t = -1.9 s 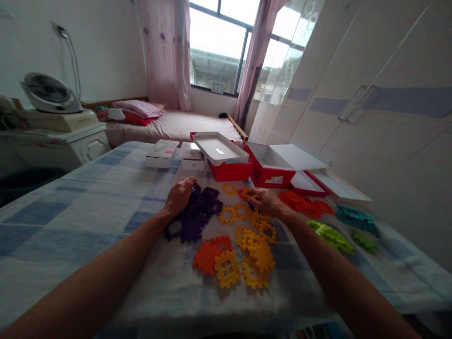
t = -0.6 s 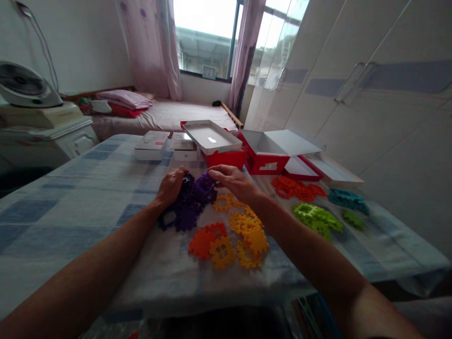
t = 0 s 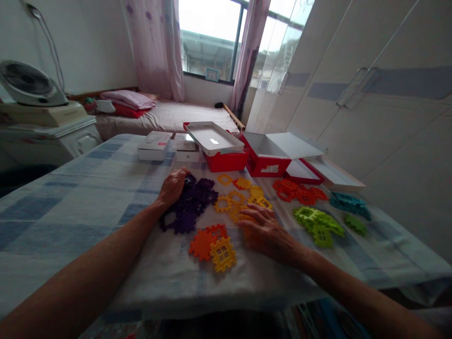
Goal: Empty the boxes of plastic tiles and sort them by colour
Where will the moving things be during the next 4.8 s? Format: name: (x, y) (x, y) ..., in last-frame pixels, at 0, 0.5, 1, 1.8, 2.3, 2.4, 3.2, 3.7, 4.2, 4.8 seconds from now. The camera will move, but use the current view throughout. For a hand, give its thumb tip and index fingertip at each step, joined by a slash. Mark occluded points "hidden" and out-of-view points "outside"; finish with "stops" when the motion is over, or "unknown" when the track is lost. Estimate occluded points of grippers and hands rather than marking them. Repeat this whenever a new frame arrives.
pile of yellow tiles: (251, 209) (245, 199) (245, 200) (248, 198) (248, 198) (248, 198) (248, 198) (248, 198) (248, 200) (261, 189)
yellow window tile: (222, 254) (222, 254) (222, 254) (222, 254) (222, 254) (222, 254) (222, 254) (222, 254) (222, 254) (241, 225)
bunch of orange tiles: (206, 241) (206, 241) (206, 241) (208, 245) (207, 243) (205, 245) (308, 179) hidden hidden hidden
right hand: (247, 242)/(238, 225) (239, 186)/(236, 179) (243, 184)/(241, 179) (220, 274)/(204, 261) (209, 254)/(202, 231) (201, 259)/(198, 234) (302, 181)/(308, 171) (240, 183)/(236, 175) (244, 188)/(244, 185) (238, 196)/(235, 194)

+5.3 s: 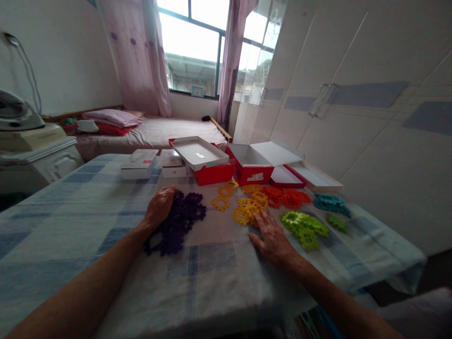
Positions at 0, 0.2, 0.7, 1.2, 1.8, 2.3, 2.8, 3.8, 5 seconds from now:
pile of yellow tiles: (247, 202) (239, 199) stops
pile of purple tiles: (178, 221) (178, 221) (177, 220) (195, 222) (193, 231) (190, 234) (204, 234) (211, 236) (221, 252)
left hand: (174, 188)/(180, 194) (174, 189)/(180, 195) (163, 207)/(168, 202) (204, 223)/(195, 206) (207, 211)/(207, 206) (182, 202)/(184, 197) (199, 259)/(204, 213) (216, 211)/(215, 201) (220, 281)/(217, 220)
right hand: (251, 233)/(253, 213) (241, 218)/(237, 203) (243, 211)/(247, 195) (238, 219)/(243, 200) (237, 220)/(241, 200) (238, 220)/(241, 201) (238, 219)/(242, 200) (238, 219)/(241, 200) (225, 251)/(218, 222)

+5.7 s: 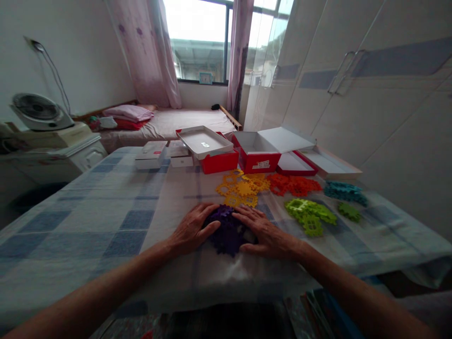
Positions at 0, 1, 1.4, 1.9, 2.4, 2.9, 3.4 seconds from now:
pile of purple tiles: (227, 230) (218, 228) stops
bunch of teal tiles: (345, 193) (345, 193) (341, 189) (337, 185) (352, 188) (370, 185) (329, 162)
left hand: (219, 222)/(221, 207) (206, 204)/(213, 198) (202, 177)/(206, 181) (204, 181)/(206, 186) (204, 182)/(206, 186) (201, 184)/(205, 186) (200, 184)/(204, 187)
right hand: (241, 246)/(233, 213) (247, 189)/(244, 181) (341, 185)/(348, 179) (330, 188)/(336, 181) (351, 190)/(350, 185) (372, 180)/(372, 180) (344, 155)/(348, 154)

